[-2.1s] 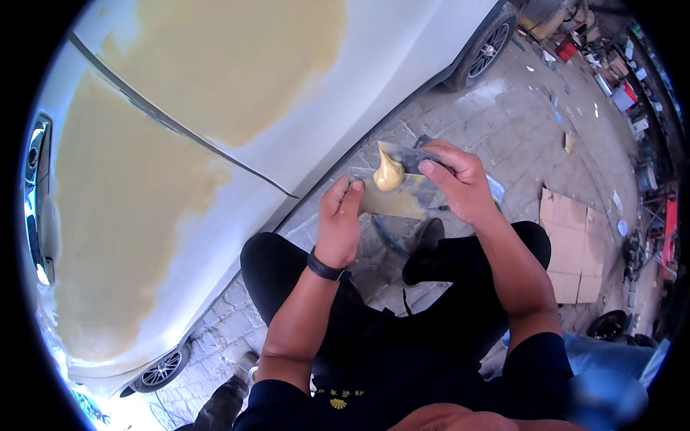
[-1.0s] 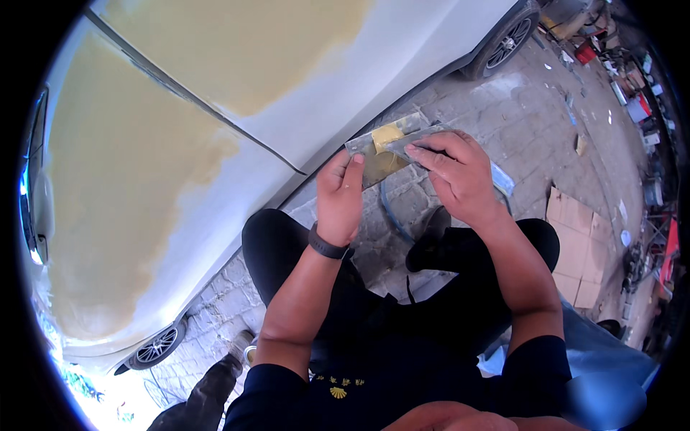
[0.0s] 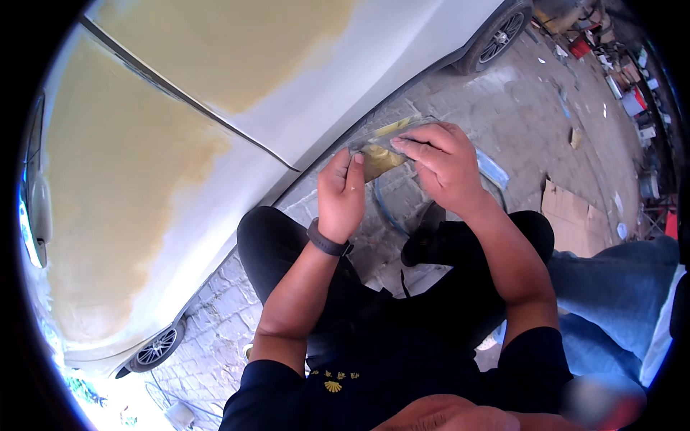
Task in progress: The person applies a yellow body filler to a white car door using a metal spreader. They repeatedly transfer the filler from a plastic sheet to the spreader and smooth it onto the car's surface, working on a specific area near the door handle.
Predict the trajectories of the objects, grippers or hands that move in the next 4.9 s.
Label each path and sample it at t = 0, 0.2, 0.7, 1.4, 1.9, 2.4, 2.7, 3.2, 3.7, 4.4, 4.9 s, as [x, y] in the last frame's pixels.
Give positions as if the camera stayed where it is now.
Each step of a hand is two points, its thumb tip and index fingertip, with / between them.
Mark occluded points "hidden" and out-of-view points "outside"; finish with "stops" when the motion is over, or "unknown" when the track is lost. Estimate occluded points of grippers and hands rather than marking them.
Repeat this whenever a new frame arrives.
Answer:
long metal putty plate: [386, 151] [383, 148] [387, 147] [373, 140] [380, 159] [406, 170] [385, 163] [382, 148] [408, 173] [377, 140] [378, 138]
short gray metal spreader: [404, 139] [399, 140] [405, 137] [445, 136] [413, 145] [440, 148] [438, 144] [417, 136] [466, 122] [405, 142] [395, 155]
left hand: [360, 155]/[355, 174] [359, 156]/[354, 173] [360, 156]/[355, 172] [339, 148]/[354, 140] [374, 164]/[365, 184] [369, 155]/[384, 158] [344, 152]/[359, 146] [372, 164]/[370, 169] [377, 162]/[389, 166] [342, 150]/[355, 145] [348, 148]/[360, 155]
right hand: [414, 158]/[397, 145] [414, 158]/[397, 145] [419, 159]/[398, 144] [452, 128]/[442, 122] [423, 129]/[415, 127] [451, 152]/[442, 140] [448, 148]/[440, 140] [432, 123]/[423, 121] [470, 122]/[465, 109] [410, 165]/[394, 153] [405, 175]/[387, 165]

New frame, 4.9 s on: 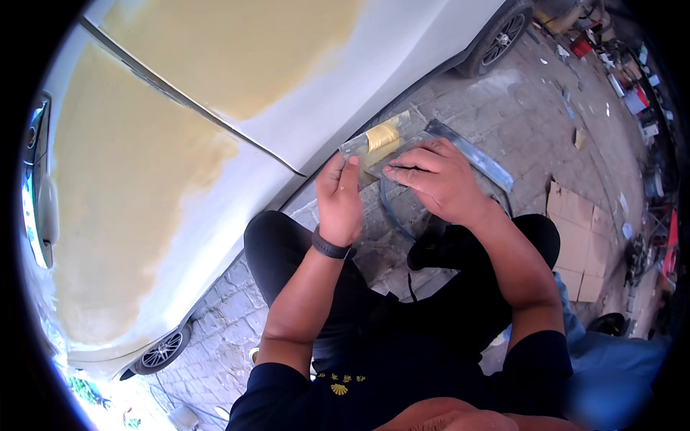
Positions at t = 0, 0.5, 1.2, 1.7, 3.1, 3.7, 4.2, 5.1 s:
long metal putty plate: [384, 143] [391, 149] [391, 154] [396, 170] [386, 151] [403, 159] [394, 168] [389, 161]
short gray metal spreader: [401, 161] [421, 137] [411, 146] [441, 151] [414, 162] [465, 114] [439, 149] [431, 148]
left hand: [354, 154]/[366, 160] [361, 159]/[358, 178] [366, 162]/[362, 179] [363, 163]/[374, 156] [377, 170]/[383, 148] [384, 174]/[385, 160] [363, 156]/[377, 153] [375, 165]/[370, 185]
right hand: [411, 180]/[393, 170] [426, 159]/[412, 148] [422, 165]/[405, 152] [446, 157]/[429, 144] [429, 138]/[419, 136] [484, 114]/[476, 102] [447, 147]/[439, 144] [441, 128]/[433, 130]

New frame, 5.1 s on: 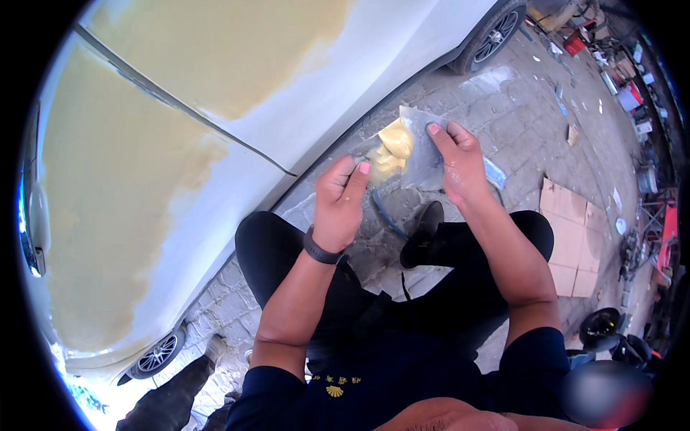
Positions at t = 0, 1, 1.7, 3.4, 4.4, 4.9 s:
long metal putty plate: [379, 159] [419, 183] [372, 141] [404, 134] [395, 197] [417, 194]
short gray metal spreader: [423, 145] [498, 159] [447, 132] [449, 128] [471, 190] [460, 227]
left hand: [366, 164]/[361, 184] [391, 191]/[399, 182] [346, 162]/[353, 172] [389, 151]/[396, 145] [348, 193]/[363, 179] [378, 215]/[393, 207]
right hand: [432, 126]/[424, 128] [531, 165]/[514, 141] [465, 113]/[455, 110] [467, 110]/[451, 100] [482, 156]/[469, 149] [458, 252]/[444, 242]

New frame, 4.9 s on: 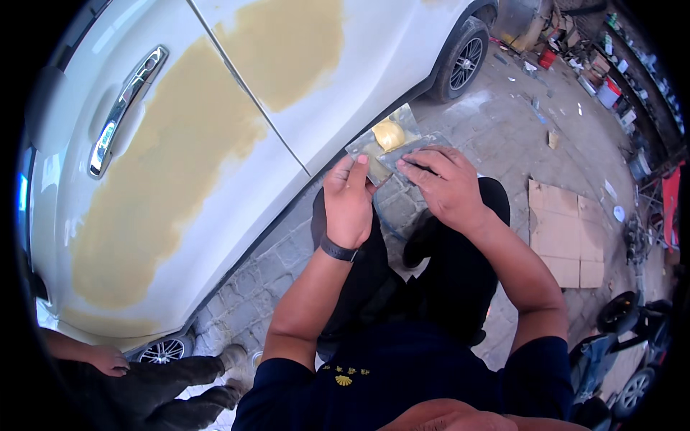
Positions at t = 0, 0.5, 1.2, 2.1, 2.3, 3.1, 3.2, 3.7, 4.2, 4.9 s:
long metal putty plate: [384, 144] [378, 152] [388, 150] [399, 163] [406, 137] [390, 163] [402, 170] [389, 155] [389, 159] [397, 94]
short gray metal spreader: [413, 157] [411, 157] [404, 155] [436, 144] [448, 157] [452, 138] [467, 135] [456, 165] [420, 156] [418, 75]
left hand: [361, 158]/[371, 155] [358, 163]/[369, 162] [370, 160]/[373, 178] [373, 156]/[384, 151] [371, 146]/[380, 135] [379, 173]/[384, 162] [377, 170]/[386, 167] [357, 154]/[370, 148] [382, 163]/[381, 178] [379, 84]/[386, 88]
right hand: [419, 180]/[403, 166] [419, 176]/[402, 165] [422, 160]/[405, 149] [447, 148]/[432, 139] [458, 145]/[447, 139] [469, 141]/[460, 130] [480, 143]/[469, 127] [464, 151]/[454, 148] [433, 141]/[422, 136] [425, 78]/[419, 72]

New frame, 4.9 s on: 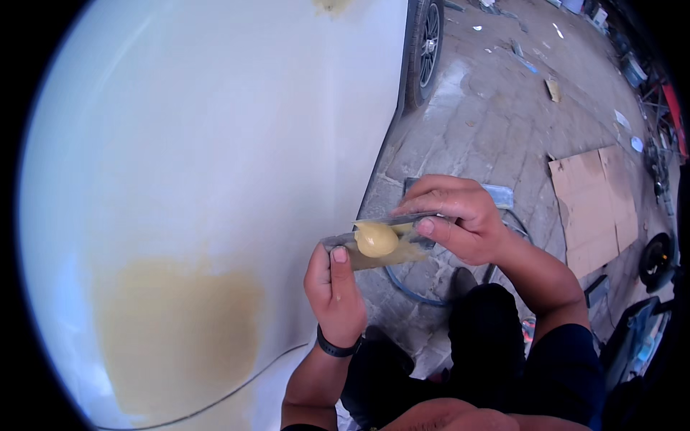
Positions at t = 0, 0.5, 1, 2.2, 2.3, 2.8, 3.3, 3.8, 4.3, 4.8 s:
long metal putty plate: [377, 247] [488, 1] hidden hidden hidden hidden hidden hidden hidden hidden
short gray metal spreader: [404, 223] [600, 56] hidden outside outside outside outside outside outside outside
left hand: [341, 248]/[354, 236] outside/[446, 15] unknown
right hand: [422, 227]/[404, 212] [608, 79]/[599, 44] unknown

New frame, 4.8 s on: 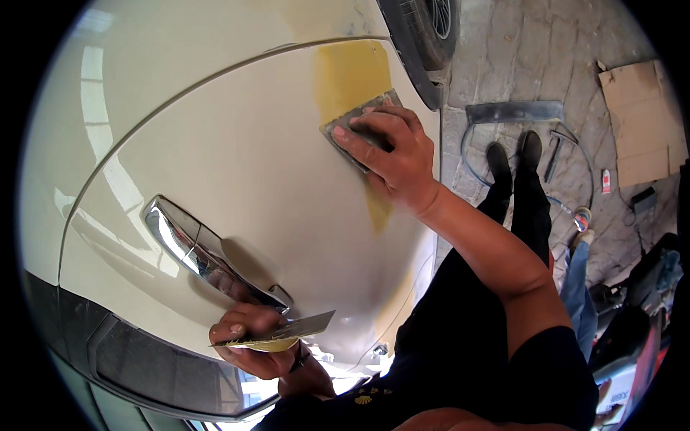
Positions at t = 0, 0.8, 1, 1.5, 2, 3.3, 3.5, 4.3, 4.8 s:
long metal putty plate: [280, 334] [343, 251] [364, 259] [243, 255] [254, 272] [241, 254] [319, 255] [243, 245] [248, 248]
short gray metal spreader: [361, 129] [435, 245] [404, 263] [378, 99] [350, 64] [402, 233] [433, 251] [416, 107] [396, 160]
left hand: [232, 348]/[235, 324] [310, 311]/[309, 281] [333, 313]/[346, 289] [204, 318]/[204, 276] [216, 326]/[199, 276] [211, 325]/[206, 283] [281, 313]/[279, 281] [206, 307]/[198, 261] [207, 316]/[193, 268]
right hand: [363, 148]/[335, 136] [429, 258]/[413, 267] [400, 281]/[375, 297] [390, 119]/[363, 95] [361, 83]/[331, 58] [406, 245]/[391, 241] [426, 262]/[417, 266] [421, 116]/[408, 97] [402, 180]/[390, 150]

